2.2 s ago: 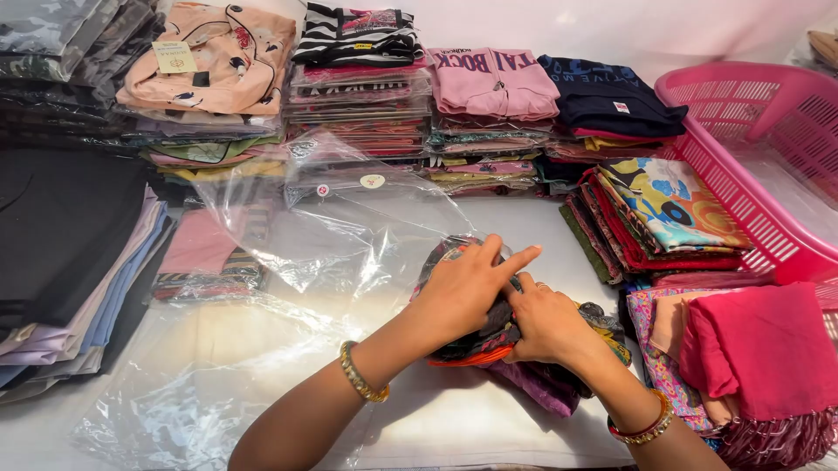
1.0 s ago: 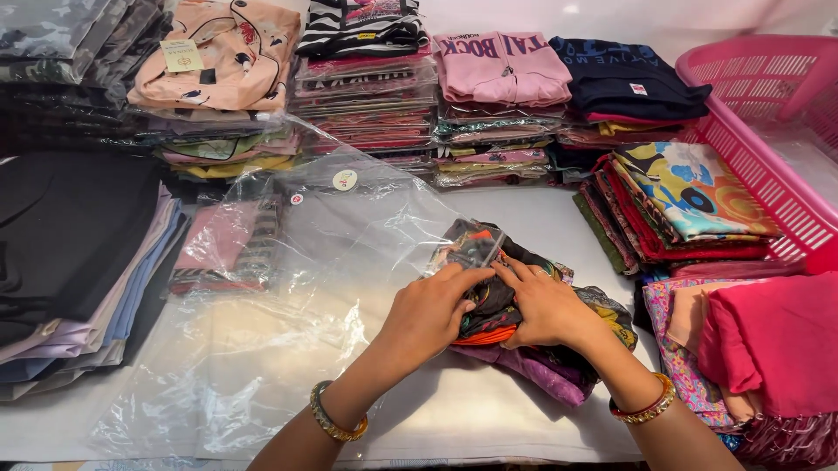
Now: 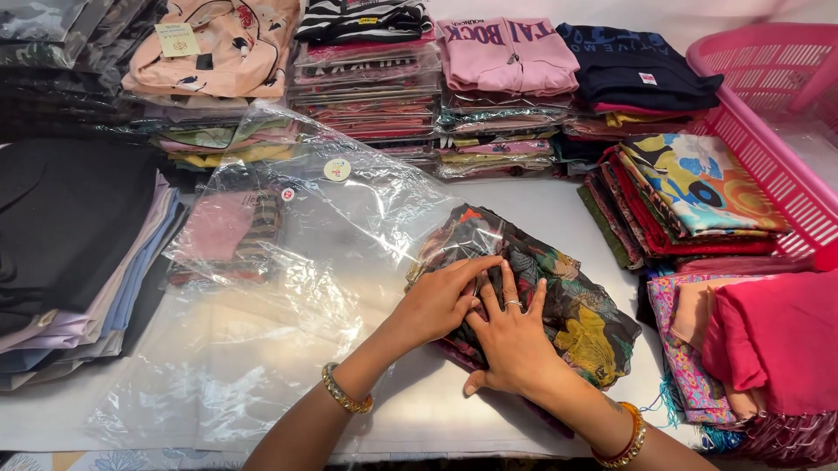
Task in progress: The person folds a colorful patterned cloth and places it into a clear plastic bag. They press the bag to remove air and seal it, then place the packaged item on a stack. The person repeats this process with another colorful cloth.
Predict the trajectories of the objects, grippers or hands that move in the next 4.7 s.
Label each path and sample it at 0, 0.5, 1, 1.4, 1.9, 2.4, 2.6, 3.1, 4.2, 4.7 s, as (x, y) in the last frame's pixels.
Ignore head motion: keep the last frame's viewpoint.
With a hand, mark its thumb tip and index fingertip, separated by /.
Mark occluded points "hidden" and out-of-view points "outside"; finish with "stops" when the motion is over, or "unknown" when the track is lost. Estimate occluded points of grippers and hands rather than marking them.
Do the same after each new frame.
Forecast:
bundle of colorful patterned cloths: (524, 304) (520, 307) (520, 303) (519, 301) (515, 302) (515, 298) (519, 293) (529, 276) (547, 286) (542, 291)
clear plastic bag: (347, 222) (347, 251) (345, 251) (340, 254) (326, 258) (308, 257) (329, 252) (353, 248) (368, 248) (346, 249)
left hand: (477, 299)/(498, 256) (447, 380)/(450, 358) (393, 347)/(389, 329) (430, 361)/(423, 323) (381, 336)/(386, 291) (373, 313)/(374, 306) (414, 295)/(417, 294) (451, 305)/(445, 270) (485, 311)/(478, 287) (424, 295)/(439, 267)
right hand: (466, 391)/(468, 300) (489, 347)/(462, 273) (499, 343)/(470, 265) (500, 342)/(474, 263) (488, 342)/(468, 265) (496, 335)/(475, 261) (506, 312)/(502, 249) (530, 299)/(549, 243) (547, 315)/(572, 282) (544, 332)/(555, 287)

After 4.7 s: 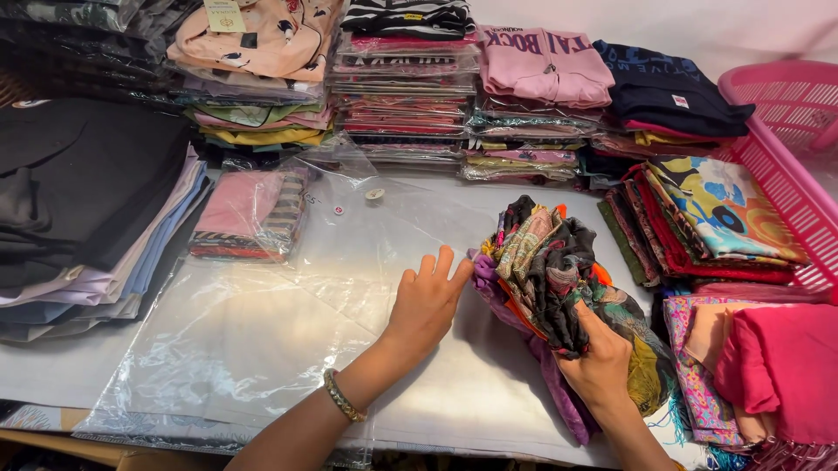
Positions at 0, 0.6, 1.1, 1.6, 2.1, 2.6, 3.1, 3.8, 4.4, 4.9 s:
bundle of colorful patterned cloths: (560, 298) (557, 299) (523, 303) (536, 297) (523, 312) (530, 320) (505, 335) (501, 343) (495, 334) (520, 330)
clear plastic bag: (373, 235) (365, 259) (342, 257) (346, 258) (339, 268) (336, 261) (332, 266) (329, 265) (332, 268) (333, 260)
left hand: (444, 289)/(463, 263) (465, 262)/(478, 251) (416, 270)/(442, 236) (433, 282)/(470, 247) (438, 254)/(448, 233) (445, 227)/(451, 213) (448, 229)/(451, 214) (469, 227)/(456, 222) (435, 261)/(446, 232) (422, 280)/(429, 260)
right hand: (559, 340)/(575, 295) (558, 335)/(579, 312) (504, 353)/(467, 298) (515, 314)/(487, 263) (488, 352)/(459, 317) (462, 376)/(468, 270) (472, 286)/(480, 234) (471, 297)/(467, 247) (462, 273)/(466, 235) (474, 383)/(471, 311)

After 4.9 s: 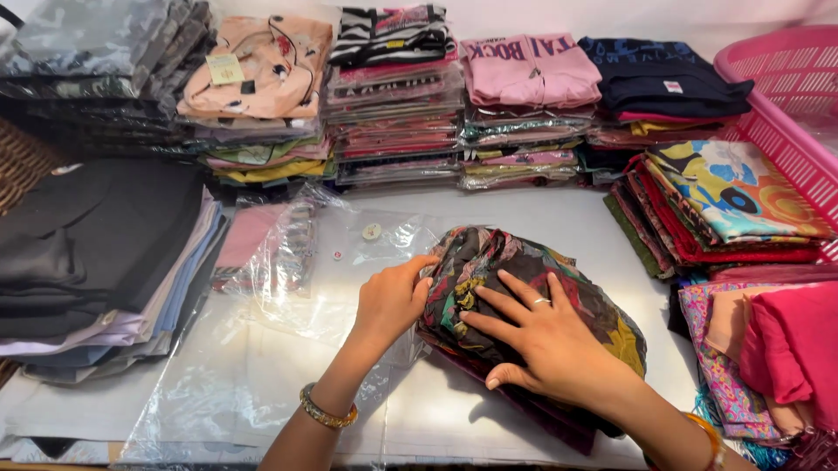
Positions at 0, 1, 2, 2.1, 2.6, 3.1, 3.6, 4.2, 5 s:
bundle of colorful patterned cloths: (524, 321) (533, 314) (535, 324) (534, 328) (531, 328) (528, 328) (509, 306) (506, 307) (513, 313)
clear plastic bag: (343, 272) (360, 266) (370, 271) (374, 265) (387, 275) (380, 279) (373, 281) (378, 281) (369, 280)
left hand: (429, 282)/(434, 262) (429, 347)/(419, 333) (497, 253)/(518, 225) (515, 257)/(537, 234) (501, 393)/(550, 375) (523, 374)/(561, 359) (520, 347)/(525, 339) (531, 335)/(545, 314) (482, 232)/(489, 220)
right hand: (483, 376)/(475, 306) (477, 374)/(448, 294) (475, 332)/(470, 291) (478, 322)/(461, 281) (505, 322)/(475, 275) (544, 310)/(546, 240) (533, 333)/(533, 254) (545, 365)/(549, 273) (539, 370)/(525, 277)

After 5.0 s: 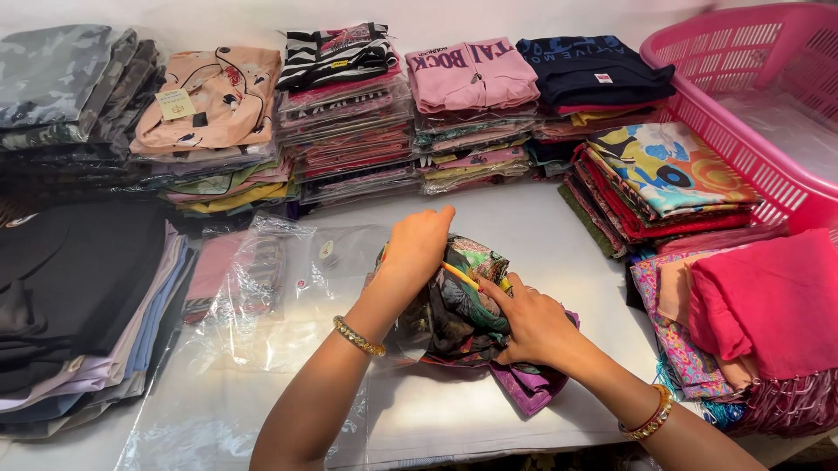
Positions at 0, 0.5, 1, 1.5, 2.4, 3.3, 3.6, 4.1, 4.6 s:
bundle of colorful patterned cloths: (471, 311) (458, 315) (444, 301) (446, 293) (480, 269) (475, 228) (455, 302) (476, 309) (475, 308)
clear plastic bag: (327, 294) (330, 290) (363, 270) (366, 264) (393, 203) (383, 183) (367, 261) stops
left hand: (435, 236)/(440, 224) (449, 236)/(449, 238) (501, 265)/(499, 265) (352, 313)/(351, 309) (403, 258)/(441, 244) (461, 292)/(496, 288) (500, 403)/(513, 403) (450, 288)/(456, 254) (450, 296)/(457, 243)
right hand: (501, 364)/(479, 275) (490, 364)/(454, 286) (487, 351)/(488, 298) (491, 342)/(487, 263) (510, 317)/(500, 264) (505, 292)/(504, 238) (489, 338)/(496, 242) (494, 303)/(475, 282) (481, 316)/(458, 302)

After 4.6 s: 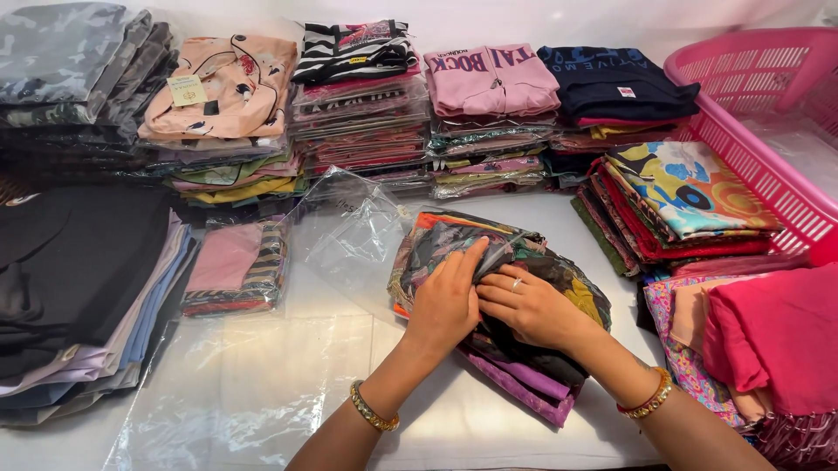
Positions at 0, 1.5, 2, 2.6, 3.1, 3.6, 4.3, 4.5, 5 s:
clear plastic bag: (390, 255) (409, 246) stops
left hand: (473, 290)/(486, 238) (537, 335)/(547, 262) (492, 284)/(487, 255) (488, 292)/(480, 258) (504, 298)/(497, 259) (524, 306)/(520, 261) (579, 348)/(581, 287) (559, 406)/(564, 354) (528, 364)/(533, 333)
right hand: (501, 312)/(479, 296) (556, 313)/(548, 259) (552, 269)/(544, 225) (509, 257)/(536, 213) (507, 250)/(530, 213) (529, 285)/(553, 241) (535, 317)/(516, 300) (489, 328)/(475, 276) (498, 297)/(488, 260)

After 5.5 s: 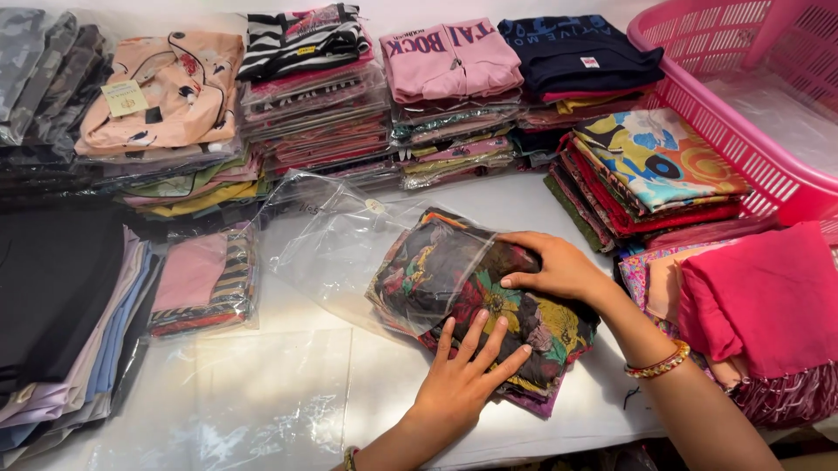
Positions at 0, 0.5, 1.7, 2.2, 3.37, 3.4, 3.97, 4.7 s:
bundle of colorful patterned cloths: (482, 304) (477, 283) (449, 306) (434, 276) (432, 265) (431, 266) (429, 268) (499, 258)
clear plastic bag: (373, 255) (373, 255) (369, 264) (390, 249) (390, 249) (389, 250) (381, 265) (487, 245)
left hand: (481, 382)/(524, 347) (506, 343)/(514, 328) (462, 231)/(464, 230) (519, 291)/(517, 284) (452, 324)/(445, 281) (455, 324)/(448, 282) (548, 333)/(559, 295) (628, 431)/(671, 406)
right hand: (504, 285)/(498, 236) (514, 301)/(508, 240) (504, 358)/(484, 331) (519, 351)/(518, 334) (499, 323)/(491, 284) (500, 325)/(489, 283) (488, 337)/(484, 309) (528, 357)/(537, 317)

